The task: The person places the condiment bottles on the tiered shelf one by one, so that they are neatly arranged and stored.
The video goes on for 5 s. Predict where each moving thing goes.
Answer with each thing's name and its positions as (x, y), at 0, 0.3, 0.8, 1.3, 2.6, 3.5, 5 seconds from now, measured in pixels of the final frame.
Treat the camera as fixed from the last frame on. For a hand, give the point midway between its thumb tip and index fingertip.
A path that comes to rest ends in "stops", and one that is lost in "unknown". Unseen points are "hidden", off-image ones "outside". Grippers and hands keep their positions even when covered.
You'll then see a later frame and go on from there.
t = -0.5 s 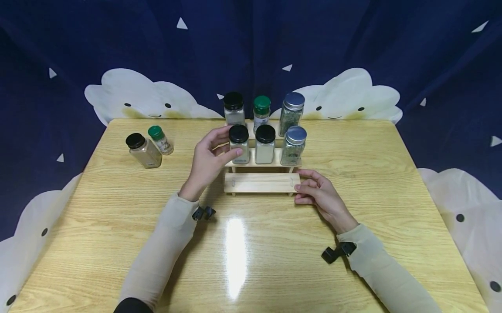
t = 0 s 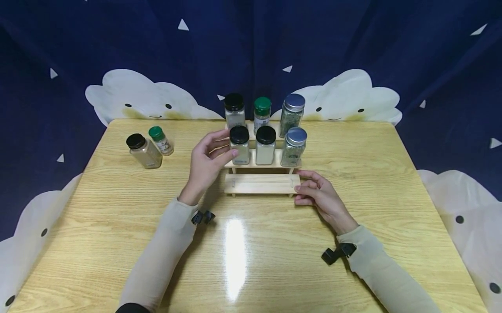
black-lidded jar of brown spice: (145, 151) (145, 151) (145, 151) (145, 151) (145, 152) (145, 154) (175, 157)
left hand: (235, 141) (223, 142) (174, 133) (122, 127) (145, 146) (147, 151) (177, 155)

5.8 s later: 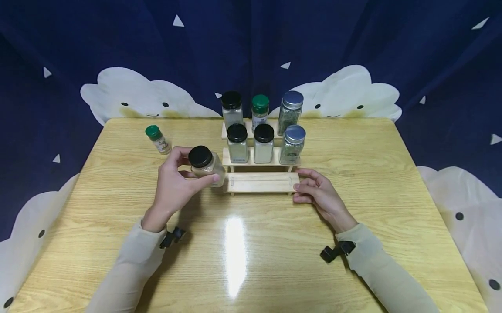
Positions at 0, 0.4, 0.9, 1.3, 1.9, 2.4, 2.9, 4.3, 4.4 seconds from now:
black-lidded jar of brown spice: (207, 167) (224, 170) (242, 171) (252, 173) (270, 172) (276, 172) stops
left hand: (210, 165) (227, 168) (247, 168) (258, 170) (275, 171) (281, 170) (283, 172) (272, 177) (268, 177)

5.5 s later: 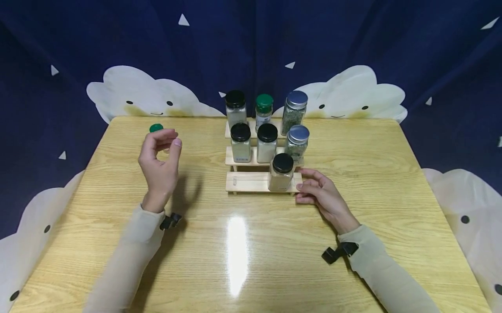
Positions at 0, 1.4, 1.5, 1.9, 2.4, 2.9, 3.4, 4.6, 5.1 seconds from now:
small green-capped spice bottle: (159, 133) (159, 133) (159, 133) (163, 138) (163, 139) (163, 140) (169, 141) (190, 149) (203, 158)
left hand: (179, 135) (157, 132) (158, 133) (164, 136) (166, 138) (166, 138) (174, 140) (194, 151) (206, 160)

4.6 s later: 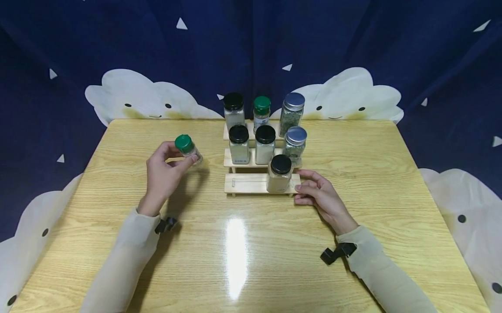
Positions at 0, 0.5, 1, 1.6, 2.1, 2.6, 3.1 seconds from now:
small green-capped spice bottle: (188, 150) (202, 159) (219, 169) (241, 173) (248, 173) (252, 174) hidden
left hand: (193, 152) (205, 162) (222, 171) (245, 175) (252, 174) (256, 175) unknown

